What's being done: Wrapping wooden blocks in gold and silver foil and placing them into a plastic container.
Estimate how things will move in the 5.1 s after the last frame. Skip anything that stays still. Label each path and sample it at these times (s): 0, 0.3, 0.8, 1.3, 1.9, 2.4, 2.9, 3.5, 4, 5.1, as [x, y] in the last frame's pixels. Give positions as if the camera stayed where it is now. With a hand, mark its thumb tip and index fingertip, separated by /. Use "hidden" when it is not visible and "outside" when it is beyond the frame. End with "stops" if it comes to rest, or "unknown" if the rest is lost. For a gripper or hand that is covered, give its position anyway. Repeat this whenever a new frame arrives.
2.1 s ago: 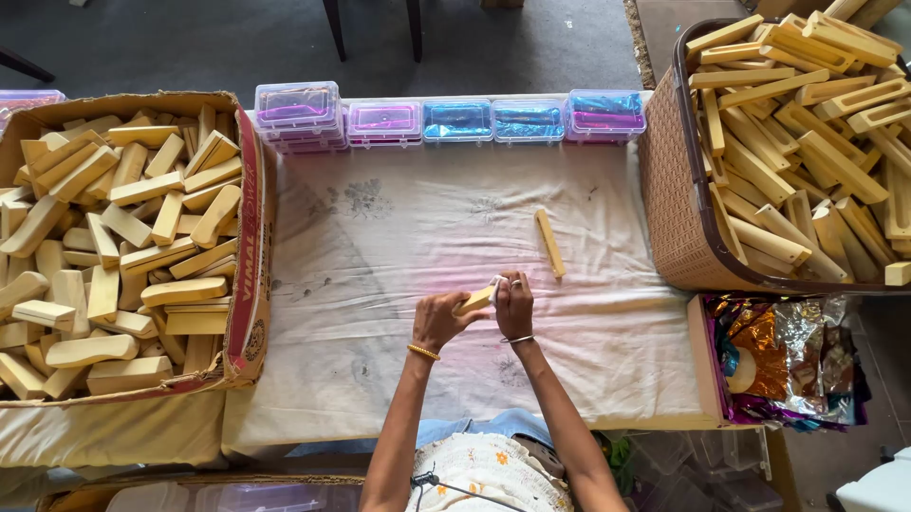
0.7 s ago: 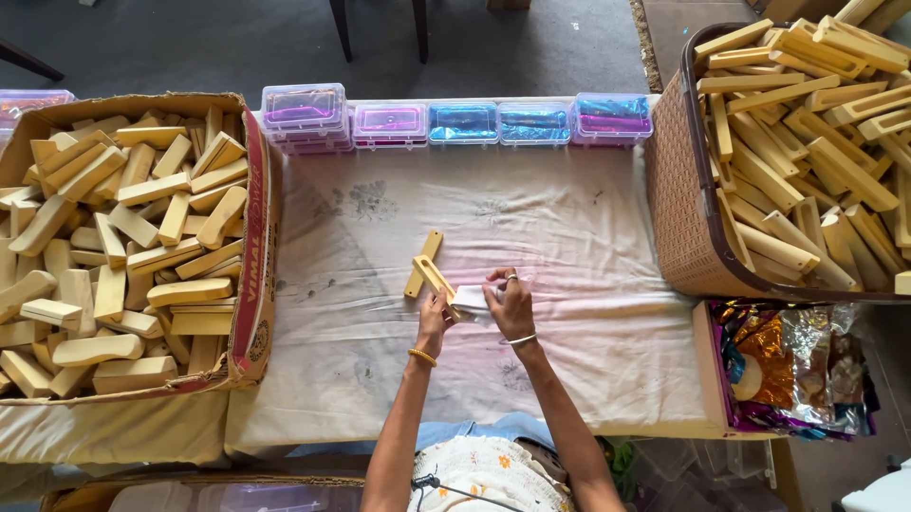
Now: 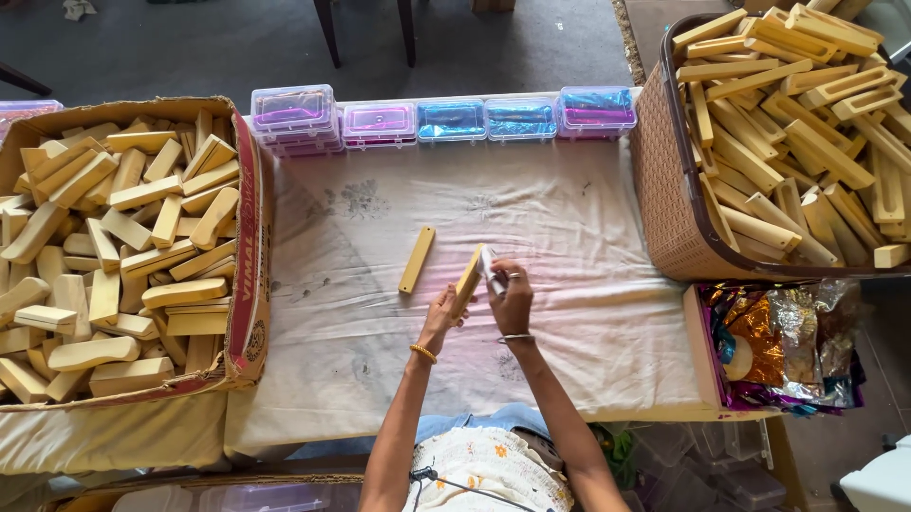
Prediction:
slotted wooden block: [467, 282] [457, 271] [478, 278] [479, 278] [483, 279] [479, 276] [464, 267] [448, 280] [464, 273] [471, 282]
small white cloth: [491, 270] [462, 297] [501, 281] [495, 276] [483, 302] [489, 283] [466, 306] [481, 272] [471, 286] [494, 274]
left hand: [451, 283]/[470, 288] [435, 281]/[456, 283] [454, 279]/[475, 281] [459, 280]/[477, 283] [467, 283]/[478, 287] [461, 282]/[476, 294] [450, 276]/[456, 268] [439, 281]/[449, 277] [443, 280]/[460, 278] [452, 280]/[467, 284]
right hand: [487, 279]/[493, 265] [459, 304]/[466, 283] [495, 272]/[504, 263] [499, 266]/[501, 265] [487, 287]/[494, 289] [492, 272]/[498, 273] [467, 295]/[471, 291] [493, 286]/[501, 280] [466, 282]/[469, 273] [495, 281]/[495, 264]

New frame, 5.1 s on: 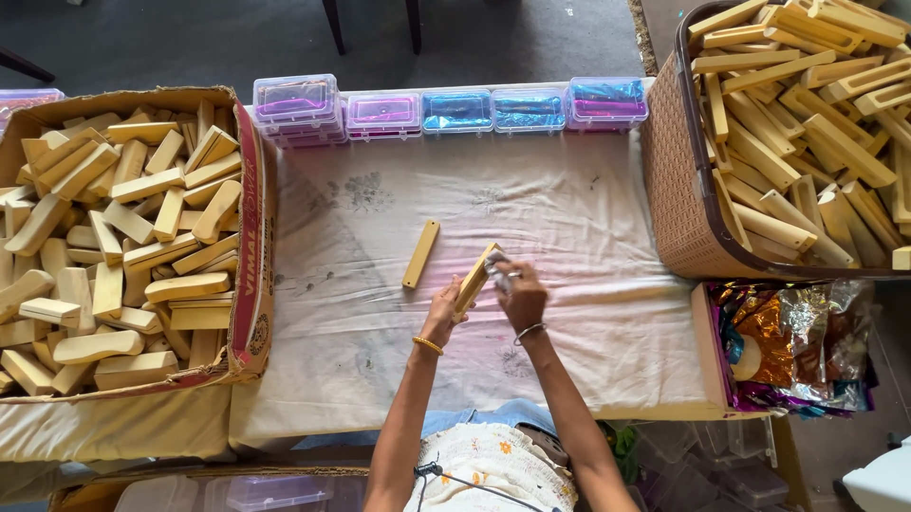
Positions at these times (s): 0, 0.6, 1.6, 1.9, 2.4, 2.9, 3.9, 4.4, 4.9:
slotted wooden block: [475, 279] [469, 287] [456, 279] [461, 272] [457, 265] [443, 271] [486, 276] [486, 286] [503, 293]
small white cloth: [498, 272] [482, 294] [509, 279] [495, 287] [481, 284] [482, 288] [484, 293] [498, 274] [526, 277]
left hand: [456, 277]/[471, 281] [455, 280]/[466, 295] [453, 283]/[458, 279] [475, 285]/[467, 277] [478, 281]/[462, 273] [448, 273]/[451, 274] [468, 278]/[465, 309] [497, 302]/[484, 295] [509, 310]/[494, 292]
right hand: [500, 278]/[500, 262] [478, 296]/[477, 281] [535, 266]/[515, 262] [511, 278]/[510, 266] [469, 296]/[488, 274] [503, 280]/[503, 283] [474, 289]/[467, 279] [489, 275]/[482, 274] [549, 255]/[521, 259]

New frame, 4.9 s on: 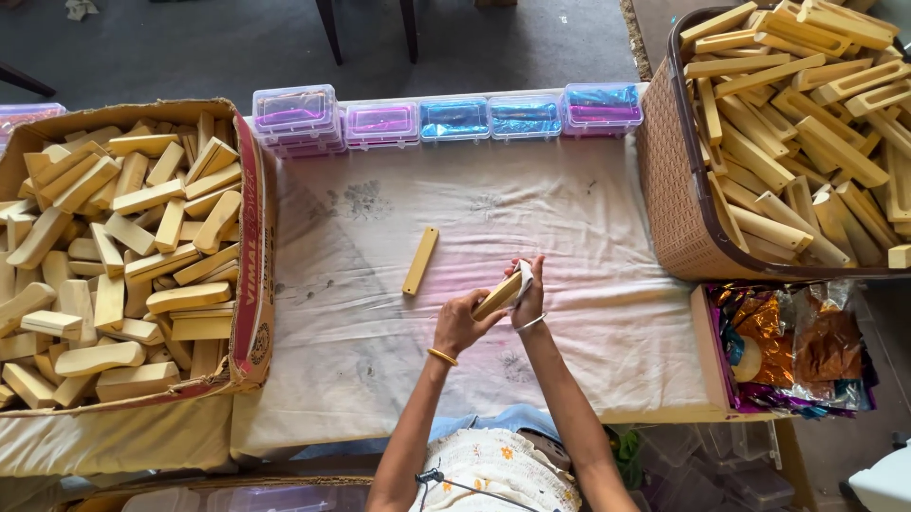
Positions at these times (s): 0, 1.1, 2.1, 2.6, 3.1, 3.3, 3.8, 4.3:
slotted wooden block: [500, 296] [506, 270] [495, 274] [502, 267] [502, 272] [505, 276] [506, 300] [492, 269]
small white cloth: [522, 280] [499, 281] [501, 272] [500, 278] [502, 276] [509, 275] [541, 268] [487, 282]
left hand: [506, 313]/[491, 295] [493, 304]/[490, 272] [488, 296]/[475, 285] [483, 307]/[473, 275] [475, 310]/[476, 282] [485, 309]/[482, 285] [492, 320]/[493, 318] [469, 297]/[472, 296]
right hand: [545, 258]/[517, 262] [510, 267]/[497, 264] [504, 277]/[495, 274] [512, 275]/[501, 261] [503, 279]/[501, 267] [516, 275]/[514, 265] [550, 261]/[536, 260] [478, 289]/[487, 270]

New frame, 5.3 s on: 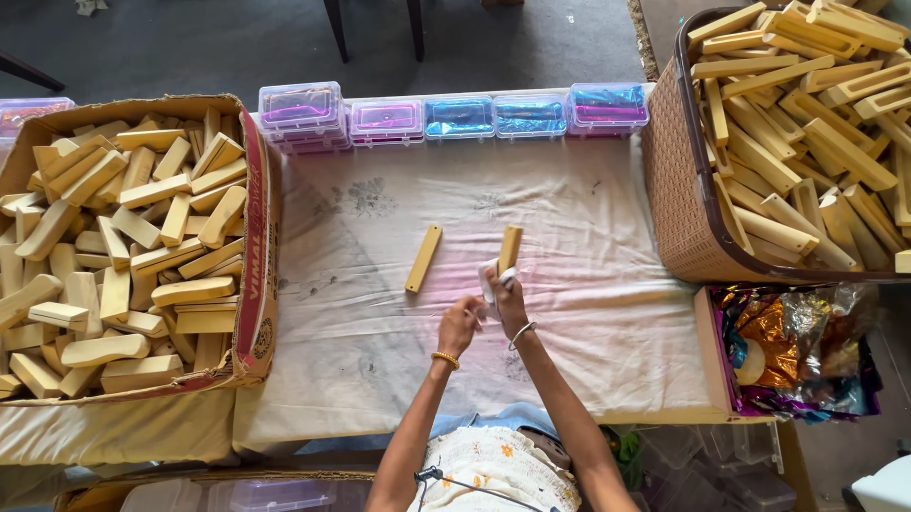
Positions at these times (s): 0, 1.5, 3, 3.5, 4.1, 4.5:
slotted wooden block: [508, 260] [456, 301] [440, 287] [468, 302] [447, 294] [480, 287]
small white cloth: [494, 282] [482, 304] [462, 320] [477, 282] [481, 288] [465, 272]
left hand: [482, 302]/[484, 306] [448, 274]/[435, 295] [425, 281]/[444, 272] [464, 286]/[479, 285] [433, 282]/[448, 270] [463, 296]/[480, 283]
right hand: [495, 270]/[488, 281] [464, 316]/[479, 292] [467, 327]/[461, 315] [481, 297]/[477, 279] [477, 292]/[478, 281] [465, 302]/[458, 275]

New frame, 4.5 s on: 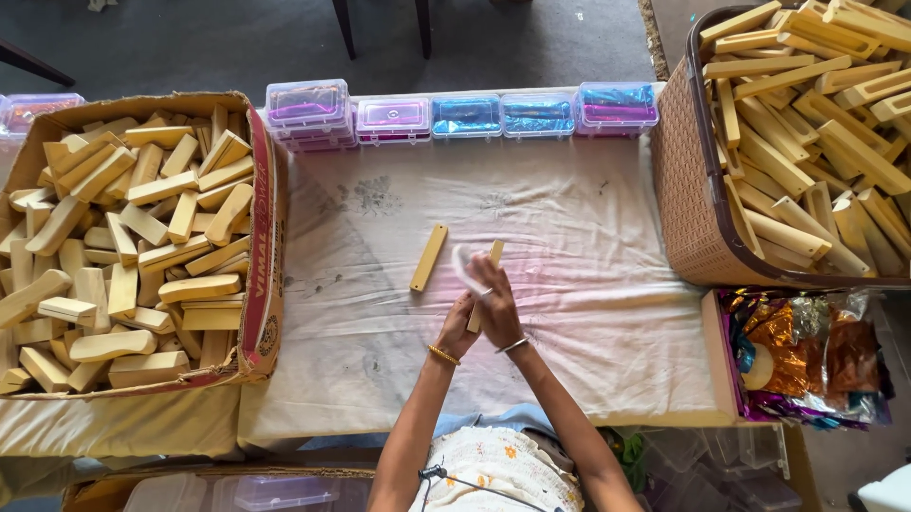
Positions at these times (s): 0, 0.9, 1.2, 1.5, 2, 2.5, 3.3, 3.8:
wooden block with end holes: [428, 257] [428, 257] [428, 257] [428, 257] [428, 257] [428, 257] [429, 264] [497, 289]
slotted wooden block: [485, 286] [487, 285] [477, 272] [489, 273] [485, 279] [499, 317] [509, 302] [545, 284]
small white cloth: [470, 270] [486, 278] [483, 274] [486, 268] [462, 296] [522, 288] [645, 260] [645, 260]
left hand: [468, 294]/[485, 281] [480, 299]/[485, 285] [486, 290]/[472, 263] [454, 286]/[486, 276] [421, 288]/[475, 283] [479, 302]/[505, 312] [429, 289]/[402, 267] [452, 275]/[455, 275]
right hand: [470, 301]/[463, 274] [488, 286]/[494, 260] [509, 283]/[492, 263] [481, 294]/[470, 267] [458, 321]/[444, 298] [521, 277]/[521, 294] [507, 319]/[519, 304] [537, 298]/[551, 288]

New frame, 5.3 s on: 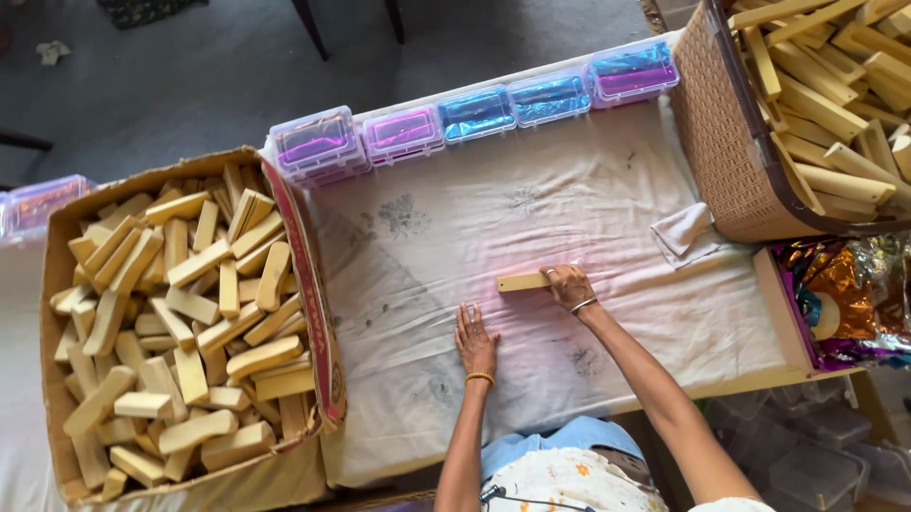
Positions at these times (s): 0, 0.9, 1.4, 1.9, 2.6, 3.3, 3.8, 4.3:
gold and silver foil sheet: [858, 292] [858, 292] [858, 292] [837, 269] [811, 298] [658, 312] [562, 331] [539, 349]
left hand: [500, 332]/[475, 303] [481, 330]/[450, 304] [721, 324]/[738, 306] [757, 357]/[778, 317] [707, 307]/[701, 298] [550, 306]/[533, 296] [546, 317]/[509, 289] [492, 326]/[481, 314]
right hand: [548, 283]/[541, 268] [700, 328]/[717, 314] [802, 292]/[832, 290] [832, 294]/[832, 295] [844, 284]/[843, 279] [595, 295]/[588, 293] [576, 290]/[569, 299] [542, 285]/[545, 281]

